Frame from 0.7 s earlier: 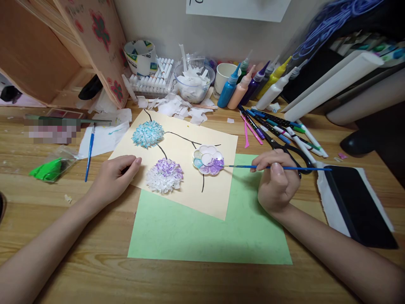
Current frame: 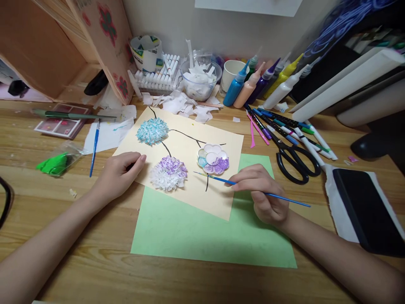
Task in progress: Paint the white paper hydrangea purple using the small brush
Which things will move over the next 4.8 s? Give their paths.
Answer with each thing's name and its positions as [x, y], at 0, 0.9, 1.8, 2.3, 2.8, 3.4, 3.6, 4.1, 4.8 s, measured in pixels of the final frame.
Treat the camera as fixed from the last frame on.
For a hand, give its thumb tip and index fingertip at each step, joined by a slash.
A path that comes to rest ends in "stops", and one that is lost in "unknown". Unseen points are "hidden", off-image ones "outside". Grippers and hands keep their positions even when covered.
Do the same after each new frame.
small blue-handled paintbrush: [252, 189] [235, 185] [242, 188] [282, 168] [244, 184] [239, 179] [243, 179] [235, 182] [234, 181]
right hand: [253, 192]/[234, 191] [236, 189]/[219, 187] [249, 191]/[230, 189] [282, 164]/[262, 173] [246, 187]/[232, 184] [238, 183]/[224, 180] [244, 184]/[227, 178] [236, 187]/[219, 180] [236, 185]/[219, 178]

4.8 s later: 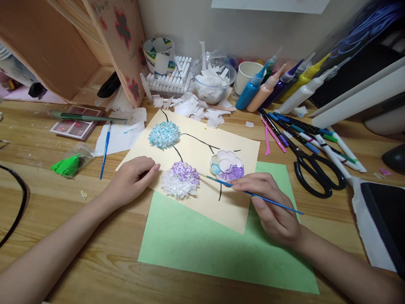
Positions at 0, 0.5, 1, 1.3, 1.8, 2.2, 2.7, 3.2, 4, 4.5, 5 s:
small blue-handled paintbrush: [251, 193] [253, 192] [251, 197] [252, 198] [312, 187] [320, 190] [261, 215] [257, 209] [251, 206] [249, 205] [255, 206]
right hand: [253, 197]/[234, 189] [257, 198]/[239, 191] [251, 199]/[235, 195] [255, 201]/[237, 197] [309, 183]/[290, 189] [315, 185]/[295, 188] [266, 221]/[241, 214] [261, 214]/[238, 207] [256, 212]/[233, 203] [253, 212]/[231, 203] [261, 212]/[238, 204]

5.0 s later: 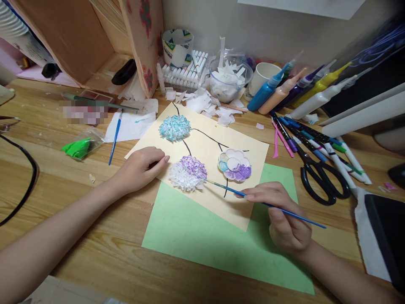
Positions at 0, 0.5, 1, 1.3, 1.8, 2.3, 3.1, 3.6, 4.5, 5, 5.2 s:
small blue-handled paintbrush: [264, 203] [263, 203] [265, 205] [266, 203] [273, 199] [274, 198] [326, 186] [278, 202] [268, 199] stops
right hand: [269, 210]/[247, 200] [270, 208]/[248, 201] [270, 209]/[248, 201] [272, 207]/[250, 199] [277, 201]/[256, 195] [277, 201]/[257, 196] [332, 181]/[303, 187] [284, 204]/[268, 201] [272, 202]/[255, 199] [274, 200]/[259, 196] [275, 200]/[259, 198]

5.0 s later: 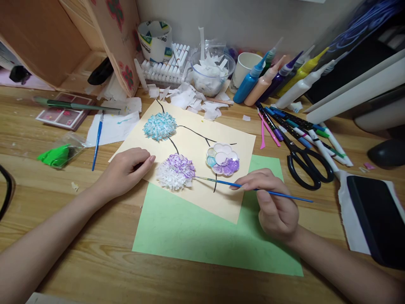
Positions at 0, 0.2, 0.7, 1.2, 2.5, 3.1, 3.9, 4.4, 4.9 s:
right hand: [258, 191]/[243, 189] [259, 191]/[243, 191] [259, 192]/[243, 191] [257, 192]/[241, 193] [264, 192]/[244, 192] [265, 192]/[244, 191] [259, 197]/[241, 195] [255, 199]/[238, 197] [258, 199]/[240, 196]

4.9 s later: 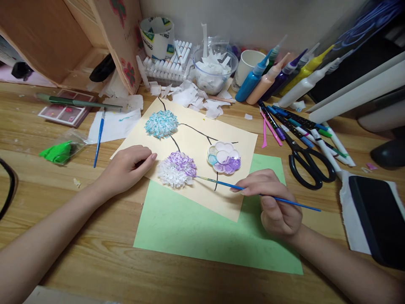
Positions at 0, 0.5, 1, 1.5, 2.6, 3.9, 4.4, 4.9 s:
small blue-handled paintbrush: [258, 193] [253, 194] [306, 183] [305, 169] [250, 197] [247, 195] [253, 200] [251, 198]
right hand: [260, 198]/[241, 194] [258, 199]/[239, 196] [315, 181]/[284, 184] [317, 165]/[288, 174] [255, 202]/[240, 198] [253, 201]/[237, 198] [261, 205]/[243, 202] [257, 205]/[240, 200]

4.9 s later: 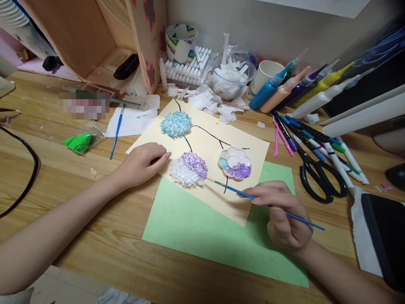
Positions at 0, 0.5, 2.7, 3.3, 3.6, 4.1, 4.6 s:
small blue-handled paintbrush: [264, 203] [266, 205] [322, 211] [326, 193] [323, 197] [319, 203] [315, 209]
right hand: [270, 210]/[253, 204] [272, 209]/[254, 205] [342, 220]/[296, 210] [351, 192]/[309, 192] unknown

